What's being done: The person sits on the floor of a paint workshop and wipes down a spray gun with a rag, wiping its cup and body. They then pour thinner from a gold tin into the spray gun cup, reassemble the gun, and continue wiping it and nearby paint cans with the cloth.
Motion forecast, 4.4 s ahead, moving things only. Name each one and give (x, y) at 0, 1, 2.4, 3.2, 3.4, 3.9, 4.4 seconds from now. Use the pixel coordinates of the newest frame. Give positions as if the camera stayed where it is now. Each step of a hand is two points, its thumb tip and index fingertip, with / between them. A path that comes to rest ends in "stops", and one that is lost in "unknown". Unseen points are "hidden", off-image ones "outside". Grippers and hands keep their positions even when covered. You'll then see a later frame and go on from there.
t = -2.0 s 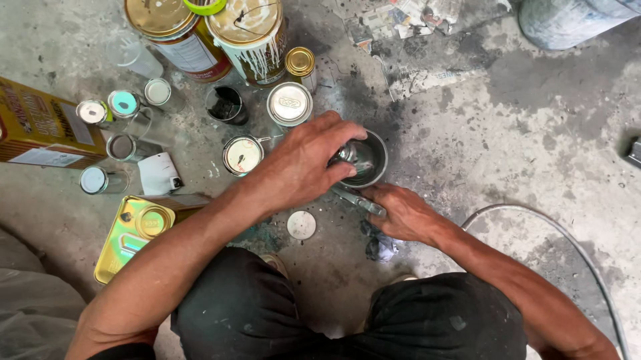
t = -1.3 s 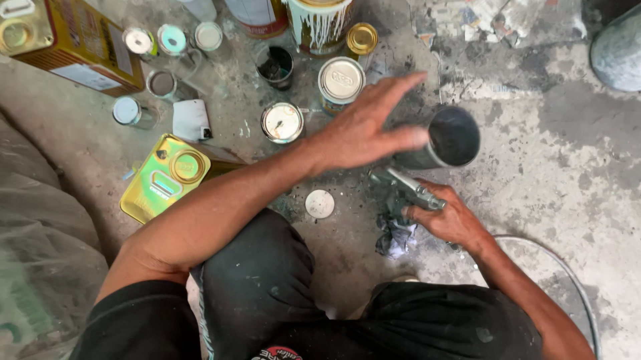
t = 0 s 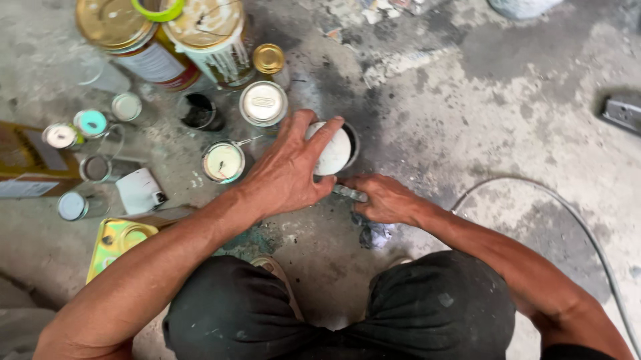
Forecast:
metal spray gun with grey cup: (340, 187) (318, 196) (313, 192) (308, 187) (305, 188) (311, 187) (311, 187)
round white cup lid: (330, 148) (305, 156) (283, 154) stops
gold rectangular urethane thinner tin: (130, 245) (130, 245) (130, 245) (148, 200) (148, 197) (138, 194) (138, 194)
grey wiping rag: hidden hidden (372, 215) (367, 206) (364, 198) (296, 125) (310, 109)
left hand: (329, 180)/(336, 118) (322, 174)/(328, 142) (179, 234)/(132, 187) (161, 195)/(102, 160) (161, 191)/(98, 158) (178, 119)/(226, 114) (246, 59)/(318, 66)
right hand: (357, 209)/(338, 181) (351, 217)/(343, 190) (384, 229)/(379, 216) (376, 208)/(374, 197) (367, 194)/(365, 187) (301, 90)/(290, 90) (307, 127)/(296, 100)

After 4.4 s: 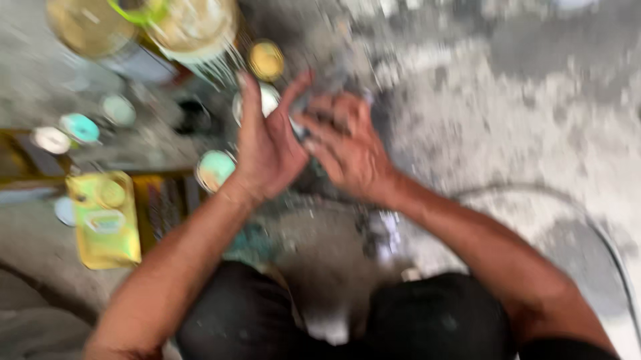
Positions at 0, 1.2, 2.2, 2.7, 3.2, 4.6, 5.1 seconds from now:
grey wiping rag: (312, 125) (362, 121) (327, 97) (317, 85) (330, 103) (300, 112) (314, 95)
left hand: (236, 75)/(323, 76) (305, 105)/(368, 99) (320, 120)/(324, 76) (318, 96)/(317, 71) (315, 107)/(321, 94) (300, 87)/(301, 64) (313, 92)/(318, 60)
right hand: (309, 145)/(298, 115) (363, 78)/(367, 72) (341, 153)/(332, 143) (341, 152)/(328, 144) (341, 164)/(345, 159) (349, 143)/(323, 132) (406, 91)/(320, 85)

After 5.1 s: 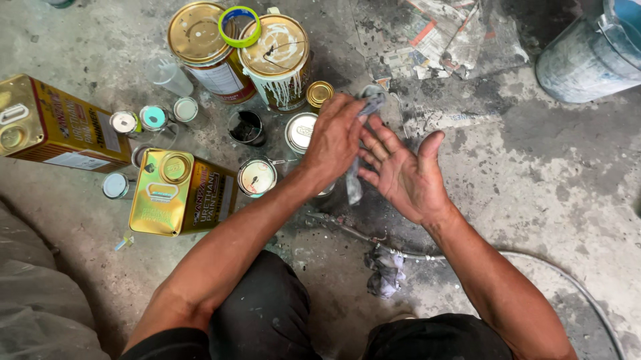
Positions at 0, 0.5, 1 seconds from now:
grey wiping rag: (363, 130) (339, 120) (304, 129)
left hand: (362, 127)/(372, 104) (325, 102)/(334, 84) (304, 149)/(308, 128)
right hand: (445, 136)/(369, 123) (426, 150)/(385, 126) (421, 147)/(392, 137)

